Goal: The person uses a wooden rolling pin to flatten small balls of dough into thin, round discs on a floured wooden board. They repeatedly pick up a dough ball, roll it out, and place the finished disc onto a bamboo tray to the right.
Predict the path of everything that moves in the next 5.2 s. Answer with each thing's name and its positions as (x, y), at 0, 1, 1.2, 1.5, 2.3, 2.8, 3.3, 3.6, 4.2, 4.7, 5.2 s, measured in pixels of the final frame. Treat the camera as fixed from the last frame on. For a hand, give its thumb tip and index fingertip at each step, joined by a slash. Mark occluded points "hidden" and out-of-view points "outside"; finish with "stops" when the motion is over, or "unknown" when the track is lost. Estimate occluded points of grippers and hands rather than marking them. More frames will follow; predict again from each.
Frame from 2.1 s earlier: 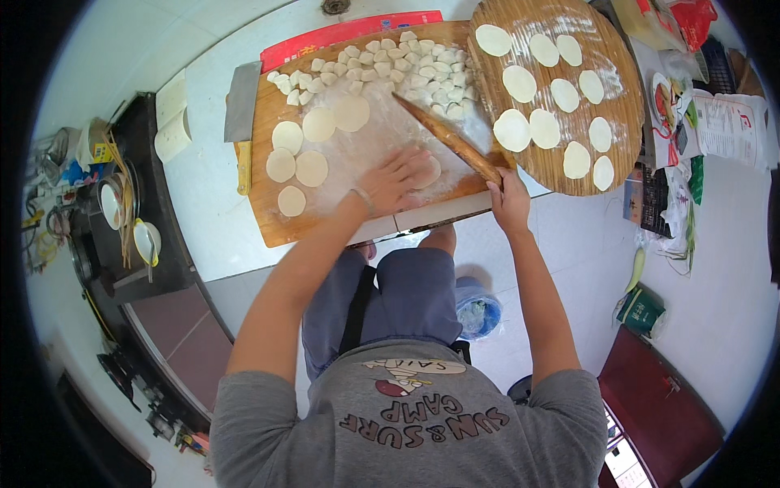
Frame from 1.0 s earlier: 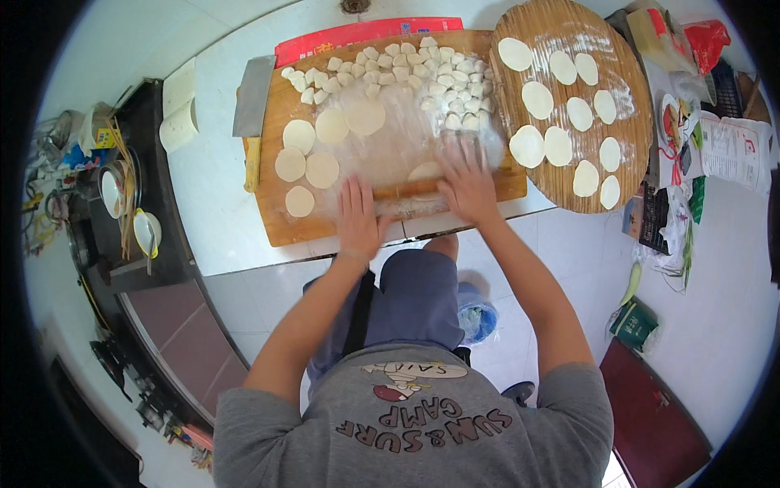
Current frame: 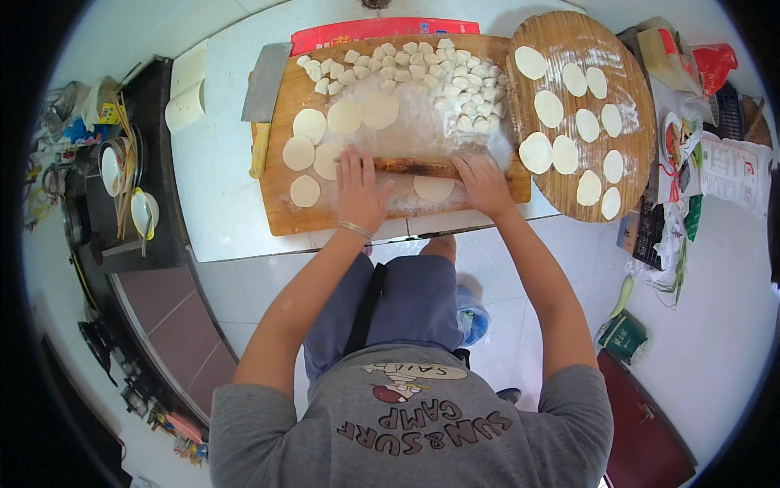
wooden rolling pin: (417, 167) (473, 152) (471, 155) (476, 160) (481, 145) (441, 131) (446, 124) (471, 137) (456, 142) (456, 144) (465, 140)
round dough disc: (434, 184) (434, 179) (434, 179) (436, 179) (378, 172) (301, 206) (280, 215) stops
left hand: (393, 190)/(369, 154) (428, 171)/(424, 153) (422, 169)/(416, 159) (423, 167)/(418, 161) (368, 164)/(370, 161) (294, 197)/(297, 195) (320, 159)/(312, 151) (394, 93)/(384, 83) (421, 188)/(416, 172) (424, 182)/(421, 164) (450, 163)/(433, 126)
right hand: (456, 180)/(457, 155) (495, 216)/(508, 202) (492, 221)/(505, 207) (493, 225)/(505, 213) (494, 211)/(504, 198) (468, 196)/(475, 181) (469, 191)/(478, 177) (488, 204)/(498, 192) (476, 207)/(485, 194) (475, 207)/(485, 194) (486, 204)/(497, 193)

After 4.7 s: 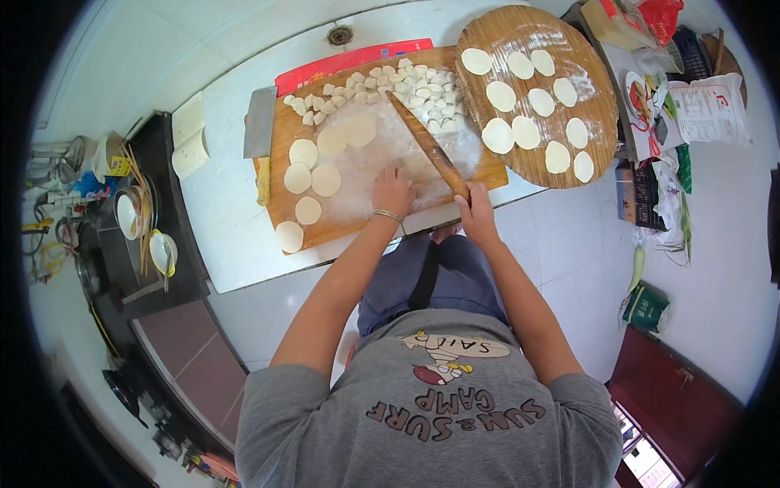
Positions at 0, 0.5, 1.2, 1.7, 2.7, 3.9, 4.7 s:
wooden rolling pin: (429, 146) (436, 141) (396, 184) (400, 180) (425, 157) (411, 182) (432, 148)
piece of white dough: hidden hidden hidden (403, 187) (413, 188) (412, 188) (423, 186)
left hand: (411, 187)/(404, 171) (430, 165)/(408, 136) (372, 190)/(354, 163) (379, 197)/(358, 168) (405, 189)/(400, 178) (384, 186)/(359, 165) (415, 186)/(410, 182)
right hand: (458, 197)/(464, 184) (466, 192)/(474, 180) (433, 190)/(433, 171) (429, 176)/(426, 150) (465, 188)/(470, 173) (433, 163)/(433, 132) (465, 186)/(473, 172)

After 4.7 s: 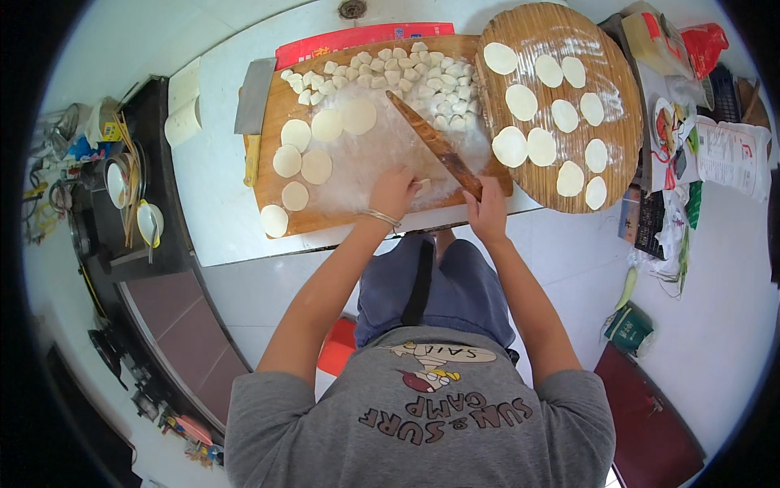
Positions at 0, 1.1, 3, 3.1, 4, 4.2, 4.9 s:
wooden rolling pin: (436, 145) (397, 169) (441, 164) (455, 163) (531, 140) (528, 138) (420, 152)
piece of white dough: (420, 185) (392, 183) stops
left hand: (413, 182)/(408, 178) (367, 177)/(342, 147) (445, 188)/(434, 149) (471, 186)/(468, 144) (488, 138)/(462, 128) (429, 160)/(404, 147) (435, 182)/(400, 159)
right hand: (466, 192)/(477, 178) (428, 171)/(432, 141) (473, 216)/(478, 202) (484, 220)/(488, 206) (552, 203)/(556, 188) (546, 204)/(549, 189) (463, 192)/(467, 175)

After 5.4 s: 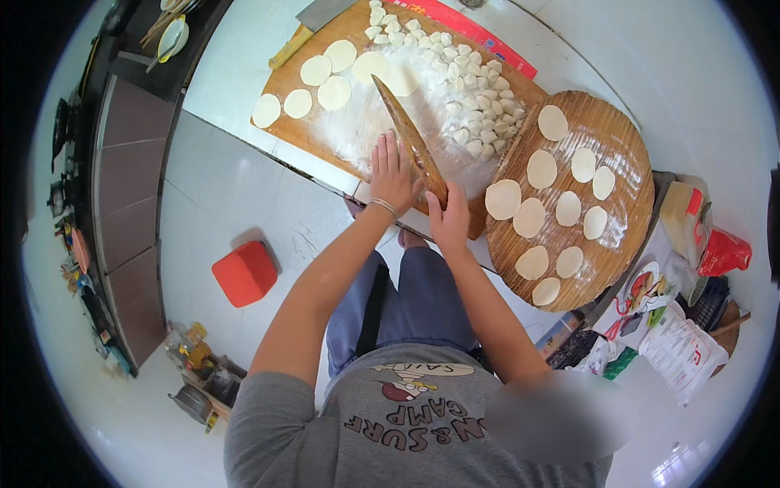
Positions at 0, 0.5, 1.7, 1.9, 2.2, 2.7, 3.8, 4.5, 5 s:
wooden rolling pin: (411, 138) (384, 169) (390, 111) (411, 116) (440, 131) (587, 178) (426, 125) (380, 137) (379, 171)
piece of white dough: (386, 149) (386, 149) (397, 159) (399, 158) (399, 155) (574, 127) (593, 122) stops
left hand: (418, 179)/(405, 144) (351, 183)/(328, 153) (390, 165)/(382, 141) (394, 147)/(387, 127) (395, 149)/(387, 139) (566, 120)/(563, 109) (392, 157)/(396, 139) (350, 145)/(325, 117) (356, 171)/(346, 136)
right hand: (428, 194)/(442, 182) (409, 179)/(413, 157) (421, 176)/(435, 160) (433, 190)/(448, 176) (460, 216)/(474, 202) (554, 250)/(564, 242) (447, 201)/(459, 188) (422, 182)/(433, 168) (419, 172)/(428, 143)

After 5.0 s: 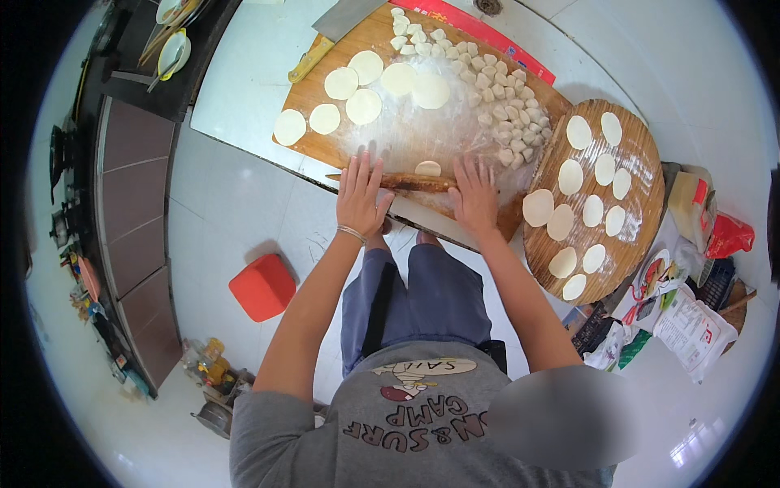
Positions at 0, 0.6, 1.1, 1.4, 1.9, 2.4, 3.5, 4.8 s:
wooden rolling pin: (412, 183) (414, 154) (404, 154) (421, 133) (438, 134) (439, 132) (406, 168) (452, 132)
piece of white dough: (428, 171) (428, 171) (425, 184) (424, 172) (422, 155) (428, 164) (418, 170) (423, 169)
left hand: (388, 185)/(376, 150) (383, 155)/(368, 121) (418, 194)/(414, 165) (439, 180)/(425, 157) (420, 160)/(413, 152) (435, 188)/(427, 148) (375, 172)/(364, 137) (414, 173)/(406, 163)
right hand: (451, 182)/(457, 153) (452, 151)/(458, 122) (445, 184)/(455, 172) (456, 181)/(460, 179) (468, 186)/(470, 183) (471, 187)/(476, 180) (441, 175)/(449, 145) (476, 193)/(485, 185)

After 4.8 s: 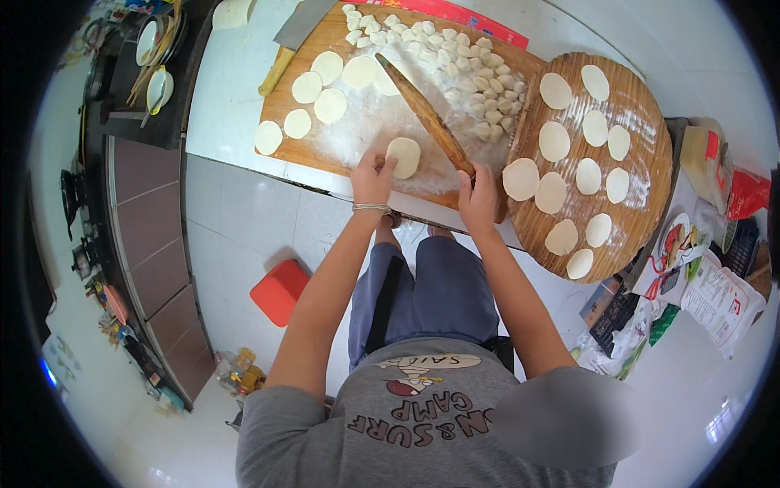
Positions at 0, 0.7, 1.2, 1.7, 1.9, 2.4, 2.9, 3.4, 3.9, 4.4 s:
wooden rolling pin: (427, 116) (398, 172) (427, 115) (410, 146) (401, 166) (397, 146) (399, 156) (417, 119) (552, 119) (593, 157)
piece of white dough: (402, 157) (401, 151) (407, 157) (397, 151) (397, 151) (397, 151) (397, 151) (400, 151) (520, 152) (625, 106)
left hand: (394, 162)/(385, 154) (370, 178)/(357, 150) (403, 143)/(398, 135) (362, 165)/(350, 152) (369, 165)/(352, 136) (370, 149)/(353, 119) (372, 157)/(358, 125) (394, 140)/(390, 128) (521, 144)/(517, 139) (526, 85)/(522, 75)
right hand: (460, 174)/(469, 165) (434, 182)/(443, 160) (453, 176)/(466, 167) (448, 184)/(460, 169) (433, 176)/(445, 151) (430, 144)/(439, 111) (433, 174)/(442, 153) (452, 186)/(466, 176) (552, 206)/(559, 195) (583, 232)/(587, 223)

